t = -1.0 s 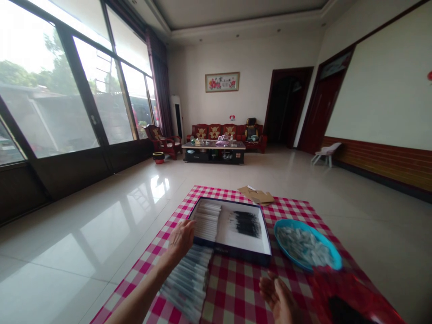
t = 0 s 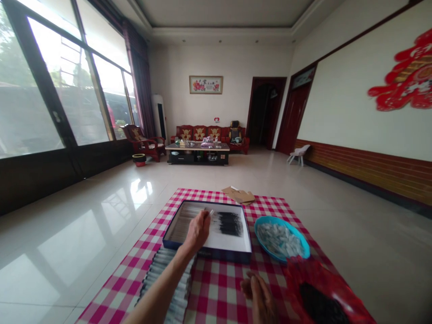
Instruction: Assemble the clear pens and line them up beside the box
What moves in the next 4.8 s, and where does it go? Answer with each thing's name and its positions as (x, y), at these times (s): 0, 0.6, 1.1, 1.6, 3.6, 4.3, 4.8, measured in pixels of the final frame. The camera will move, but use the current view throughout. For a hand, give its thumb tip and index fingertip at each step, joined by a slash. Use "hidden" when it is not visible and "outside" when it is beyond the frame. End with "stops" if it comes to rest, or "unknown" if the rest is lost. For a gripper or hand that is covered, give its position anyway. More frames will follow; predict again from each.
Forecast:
clear pen barrel: (208, 216) (219, 248) (218, 249) (231, 258) hidden (241, 265) (243, 273)
left hand: (211, 222)/(212, 221) (221, 251)/(221, 245) (221, 252)/(222, 245) (230, 261)/(233, 250) (236, 270)/(241, 261) (238, 274)/(243, 262) (241, 276)/(248, 268)
right hand: (255, 277)/(249, 275) (232, 233)/(226, 231) (227, 234)/(225, 236) (244, 232)/(253, 219) (275, 239)/(277, 235) (257, 263)/(255, 257) (255, 267)/(253, 263)

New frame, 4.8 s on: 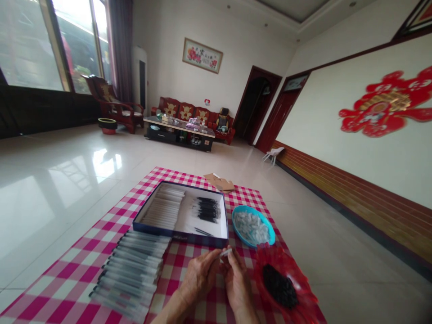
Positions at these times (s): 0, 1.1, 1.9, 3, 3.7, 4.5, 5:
small black pen end piece: hidden hidden hidden hidden (242, 260) (225, 258) (225, 260)
left hand: (217, 261)/(224, 253) (217, 261)/(215, 274) (214, 260)/(213, 271) (215, 262)/(223, 254) (215, 261)/(223, 251) (215, 259)/(222, 257) (217, 261)/(223, 260)
right hand: (231, 253)/(229, 248) (228, 256)/(226, 249) (233, 256)/(232, 250) (274, 287)/(263, 283) (240, 258)/(242, 257) (228, 258)/(223, 252) (228, 259)/(223, 254)

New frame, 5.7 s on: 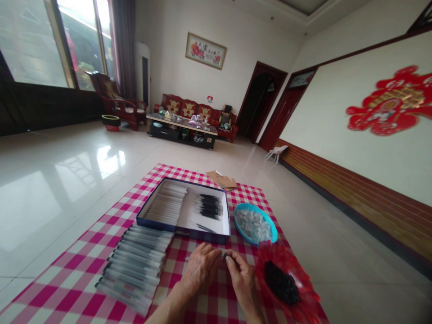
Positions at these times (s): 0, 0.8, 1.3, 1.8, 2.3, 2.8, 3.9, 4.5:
clear pen barrel: (221, 255) (222, 256) (223, 258) (222, 255) (221, 254) (219, 253) (212, 244) (207, 247)
left hand: (219, 255)/(222, 258) (218, 258)/(221, 262) (219, 261)/(220, 266) (218, 259)/(221, 262) (216, 257)/(220, 257) (215, 253)/(218, 257) (218, 257)/(219, 262) (209, 240)/(212, 236)
right hand: (228, 257)/(225, 253) (233, 256)/(226, 257) (231, 255)/(226, 264) (229, 254)/(224, 262) (228, 253)/(223, 259) (226, 252)/(221, 258) (236, 251)/(230, 260) (220, 259)/(216, 267)

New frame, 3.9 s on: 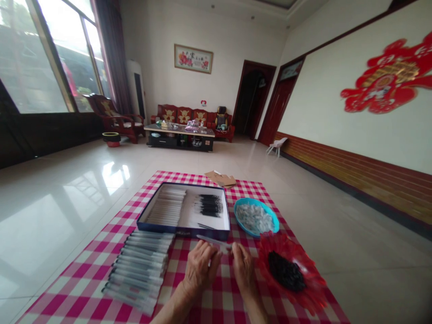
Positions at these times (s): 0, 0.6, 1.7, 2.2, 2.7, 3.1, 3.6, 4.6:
clear pen barrel: (212, 240) (207, 243) hidden hidden hidden hidden (222, 240) (225, 246)
clear pen cap: hidden hidden hidden hidden hidden (248, 213) (231, 239) (230, 241)
left hand: (218, 252)/(219, 257) (207, 236)/(211, 232) (220, 251)/(226, 243) (221, 251)/(227, 244) (221, 252)/(227, 245) (221, 251)/(226, 246) (217, 246)/(221, 236) (220, 251)/(227, 241)
right hand: (236, 244)/(231, 255) (221, 253)/(218, 262) (283, 255)/(279, 254) (268, 230)/(263, 231) (247, 217)/(247, 213) (250, 214)/(247, 214) (231, 240)/(230, 229) (235, 241)/(234, 234)

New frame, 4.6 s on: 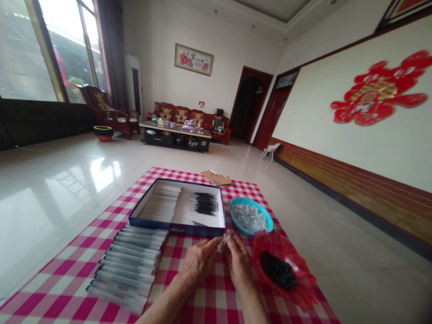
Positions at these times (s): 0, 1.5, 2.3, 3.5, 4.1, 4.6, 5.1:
clear pen barrel: (220, 243) (214, 243) (213, 243) (215, 245) (215, 245) (218, 244) (194, 240)
clear pen cap: (225, 238) (219, 240) (218, 239) (220, 241) (219, 242) (225, 239) (203, 237)
left hand: (215, 247)/(222, 238) (209, 245)/(212, 254) (208, 247)/(212, 253) (211, 247)/(215, 252) (211, 249)/(214, 252) (214, 248)/(216, 249) (177, 241)/(187, 239)
right hand: (230, 238)/(229, 231) (222, 239)/(222, 235) (219, 239)/(220, 237) (226, 238)/(222, 234) (224, 237)/(221, 236) (231, 238)/(222, 239) (226, 239)/(222, 237)

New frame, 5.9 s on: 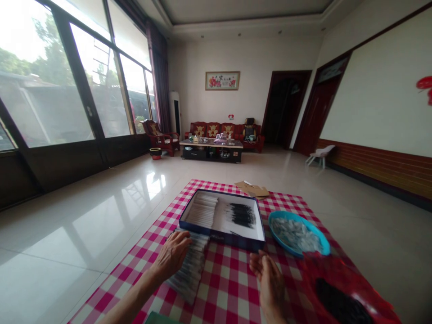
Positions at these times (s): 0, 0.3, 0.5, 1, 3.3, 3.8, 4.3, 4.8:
clear pen barrel: hidden hidden hidden hidden (218, 213) (240, 226) (258, 242) (253, 237)
black ink refill: (238, 234) (238, 234) (238, 234) (238, 234) hidden (257, 223) (268, 237) hidden
left hand: (188, 246)/(194, 244) (194, 230)/(200, 227) (203, 207)/(206, 209) (213, 204)/(213, 199) (219, 212)/(222, 213) (242, 228)/(245, 224) (258, 245)/(264, 246) (253, 242)/(256, 236)

